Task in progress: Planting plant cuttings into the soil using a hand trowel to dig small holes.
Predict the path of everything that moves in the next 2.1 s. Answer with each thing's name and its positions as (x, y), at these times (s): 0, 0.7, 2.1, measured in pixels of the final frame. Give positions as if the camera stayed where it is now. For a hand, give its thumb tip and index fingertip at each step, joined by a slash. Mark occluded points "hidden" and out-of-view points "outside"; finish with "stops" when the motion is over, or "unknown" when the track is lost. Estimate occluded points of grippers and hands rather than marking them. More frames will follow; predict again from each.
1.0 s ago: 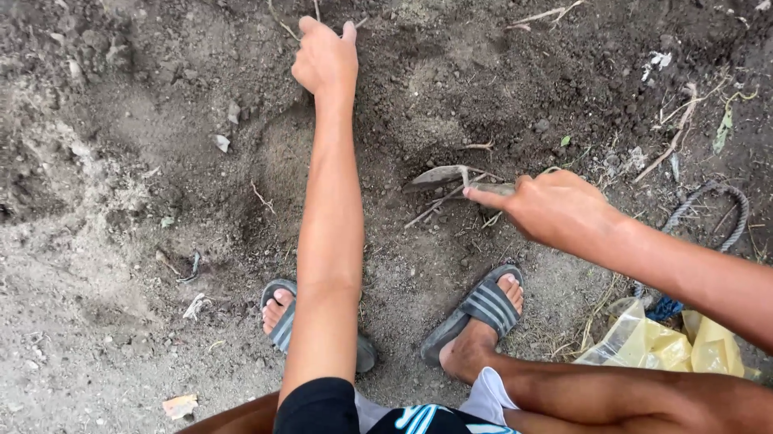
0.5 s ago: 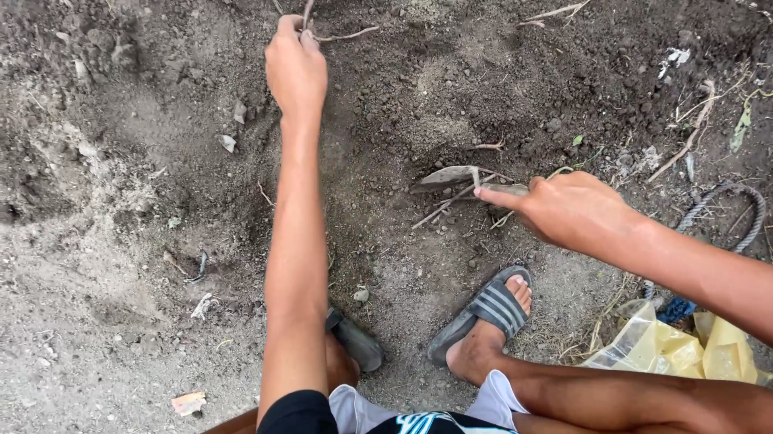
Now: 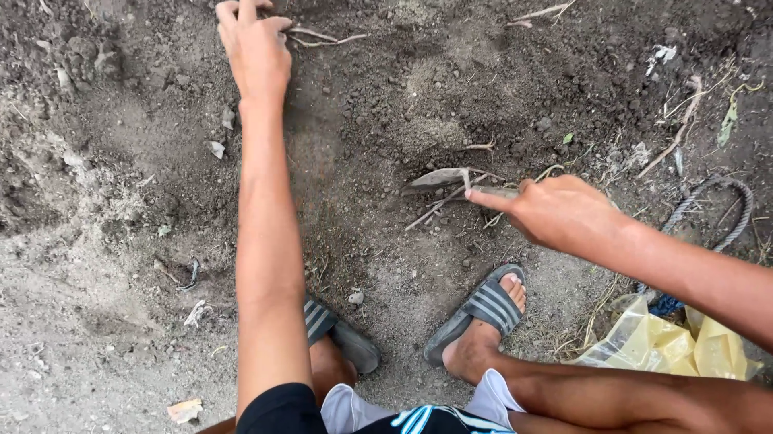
metal hand trowel: (466, 182) (488, 126) (495, 129)
thin plant cutting: (324, 41) hidden (405, 93)
left hand: (275, 30)/(291, 24) (343, 33)/(346, 30) (412, 61)/(410, 59)
right hand: (534, 202)/(468, 191) (551, 168)/(504, 141) (555, 165)/(507, 141)

